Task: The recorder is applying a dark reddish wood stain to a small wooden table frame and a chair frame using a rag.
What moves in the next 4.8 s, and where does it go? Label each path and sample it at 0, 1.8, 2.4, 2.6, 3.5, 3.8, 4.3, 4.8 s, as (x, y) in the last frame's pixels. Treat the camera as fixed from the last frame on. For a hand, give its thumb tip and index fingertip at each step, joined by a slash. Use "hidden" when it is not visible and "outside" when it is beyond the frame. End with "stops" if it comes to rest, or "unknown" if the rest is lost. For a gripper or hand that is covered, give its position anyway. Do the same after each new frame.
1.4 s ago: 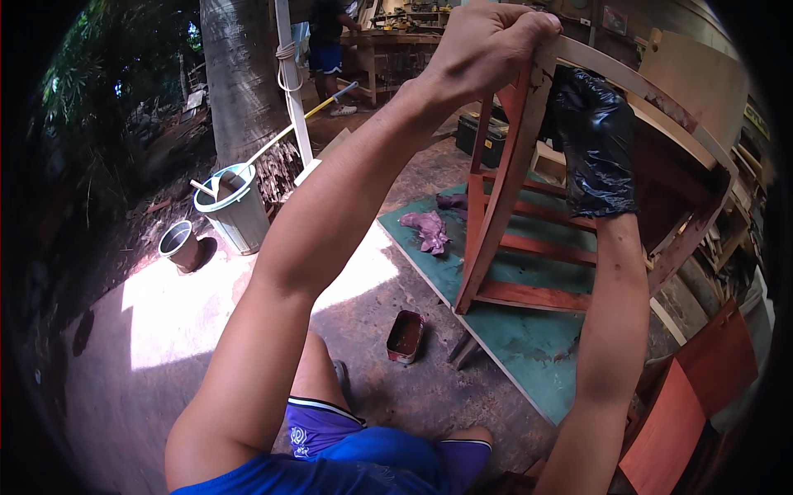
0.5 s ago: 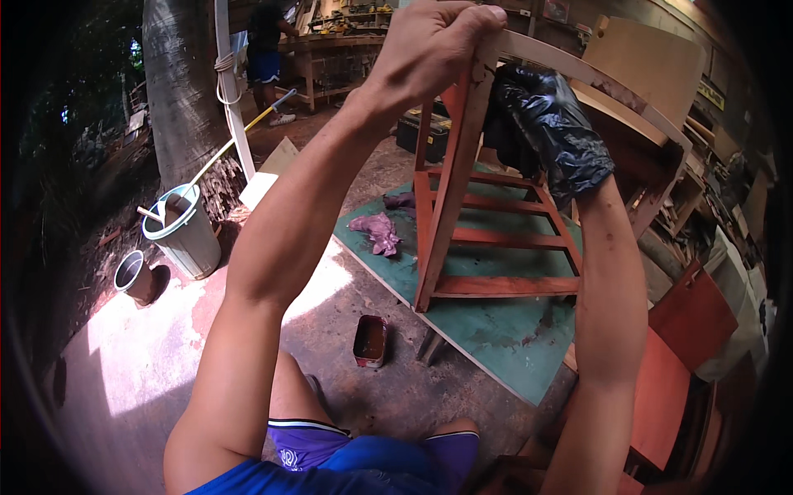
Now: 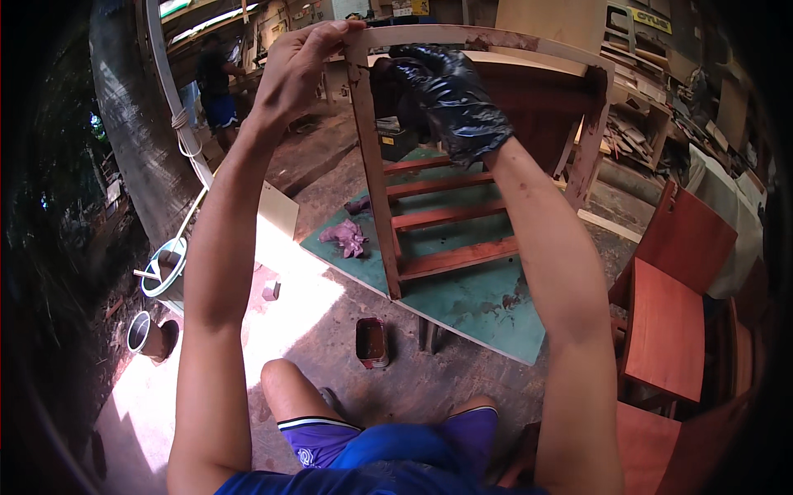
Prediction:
dark purple staining rag: (396, 97) (400, 113) (397, 127) (408, 109) (362, 116) (368, 117) (361, 102) (384, 94)
left hand: (335, 24)/(361, 28) (325, 21)/(355, 29) (310, 26)/(346, 31) (301, 29)/(337, 29) (307, 31)/(342, 30) (315, 32)/(343, 33) (315, 35)/(348, 31) (295, 33)/(337, 29)
right hand: (397, 71)/(392, 75) (392, 89)/(386, 90) (375, 94)/(370, 88) (397, 70)/(392, 75) (350, 78)/(353, 78) (365, 75)/(355, 70) (355, 76)/(348, 67) (390, 82)/(394, 83)

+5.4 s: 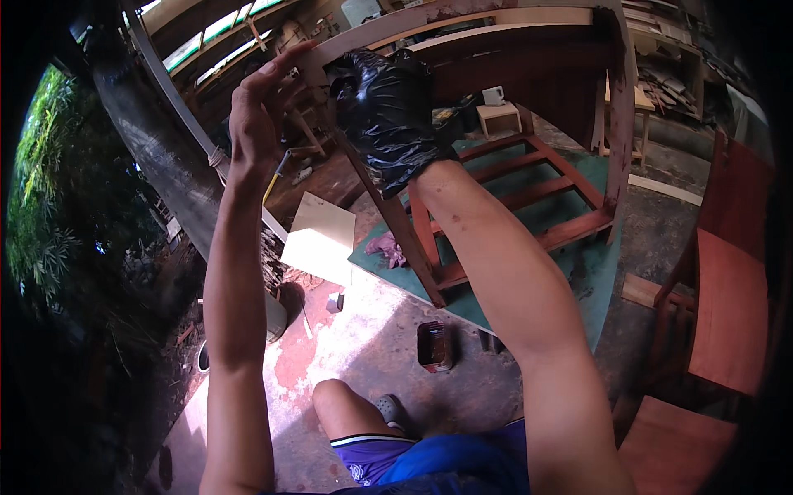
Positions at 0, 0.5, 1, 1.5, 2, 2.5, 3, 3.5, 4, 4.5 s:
dark purple staining rag: (341, 93) (404, 117) (362, 104) (376, 113) (373, 155) (428, 169) (389, 183) (389, 162) (496, 203) (509, 242)
left hand: (263, 67)/(307, 43) (266, 68)/(310, 45) (270, 62)/(314, 41) (278, 61)/(320, 42) (275, 58)/(325, 35) (266, 62)/(307, 37) (267, 60)/(309, 37) (266, 63)/(309, 39) stops
right hand: (331, 83)/(338, 70) (386, 72)/(377, 72) (355, 92)/(352, 74) (367, 86)/(363, 77) (365, 98)/(364, 91) (399, 104)/(392, 98) (368, 114)/(371, 108) (373, 122)/(374, 121) (532, 146)/(520, 138) (525, 186)/(519, 167)

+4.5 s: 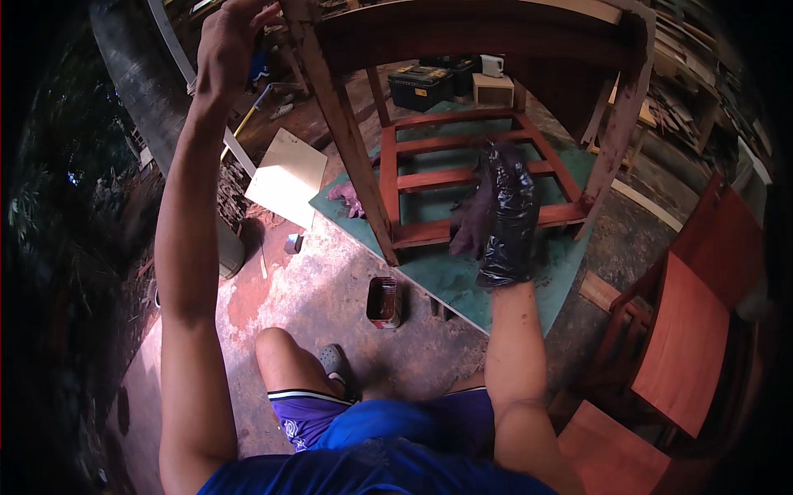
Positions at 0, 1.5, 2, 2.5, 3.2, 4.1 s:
dark purple staining rag: (472, 213) (511, 312) (395, 324) (415, 350) (446, 348) (429, 352)
rectangular tin of wood stain: (384, 302) (384, 302) (389, 295) (401, 321) (415, 333) (395, 331)
right hand: (501, 160)/(498, 139) (539, 285)/(530, 271) (393, 316)/(394, 312) (422, 351)/(428, 347) (429, 344)/(435, 343) (421, 335)/(425, 332)

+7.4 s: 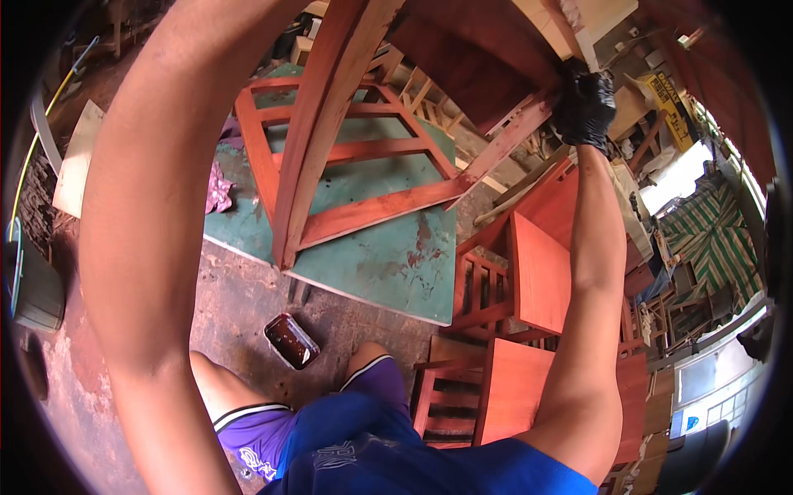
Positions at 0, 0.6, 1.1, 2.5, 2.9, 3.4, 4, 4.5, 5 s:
dark purple staining rag: (563, 97) (567, 92) (574, 96) (568, 86) (573, 88) (576, 112) (576, 110) (569, 91) (566, 86)
right hand: (573, 78)/(578, 76) (574, 79)/(572, 61) (579, 81)/(577, 70) (572, 72)/(573, 72) (577, 86)/(572, 77) (577, 87)/(572, 87) (576, 96)/(575, 91) (563, 91)/(562, 86) (566, 84)/(565, 72)

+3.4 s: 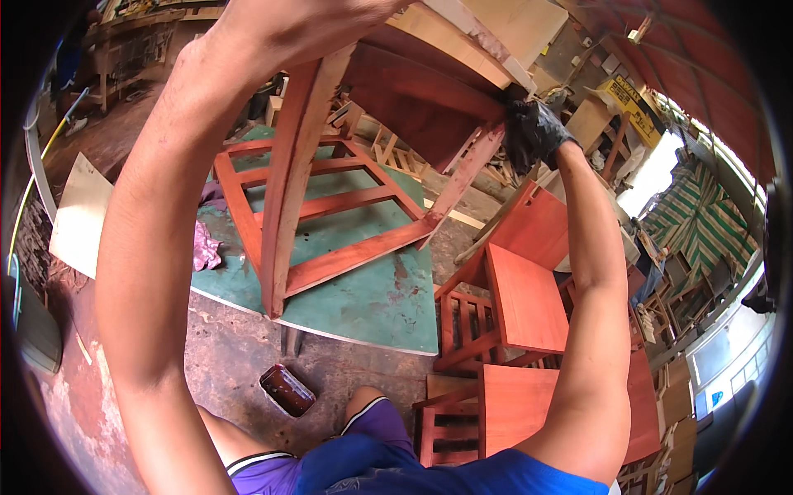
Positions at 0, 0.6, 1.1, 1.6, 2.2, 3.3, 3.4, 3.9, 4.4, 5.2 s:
dark purple staining rag: (517, 134) (514, 132) (506, 116) (503, 112) (489, 141) (492, 139) (479, 132) (477, 126) (459, 138) (497, 106)
right hand: (513, 110)/(509, 111) (511, 119)/(510, 115) (501, 117)/(499, 113) (502, 110)/(500, 99) (499, 120)/(496, 110) (495, 110)/(496, 104) (497, 121)/(500, 112) (492, 90)/(495, 91) (501, 111)/(491, 101) (507, 83)/(519, 82)

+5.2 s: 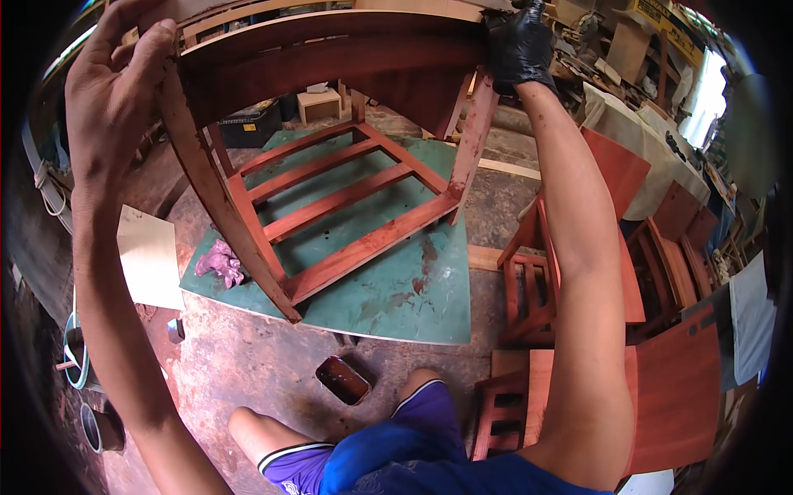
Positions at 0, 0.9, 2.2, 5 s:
dark purple staining rag: (498, 43) (555, 69) (497, 47) (348, 381)
left hand: (161, 28)/outside (179, 33)/(178, 16) (172, 34)/(178, 1) (187, 285)/(187, 257)
right hand: (498, 13)/(514, 7) (557, 22)/(563, 23) outside (338, 380)/(339, 369)

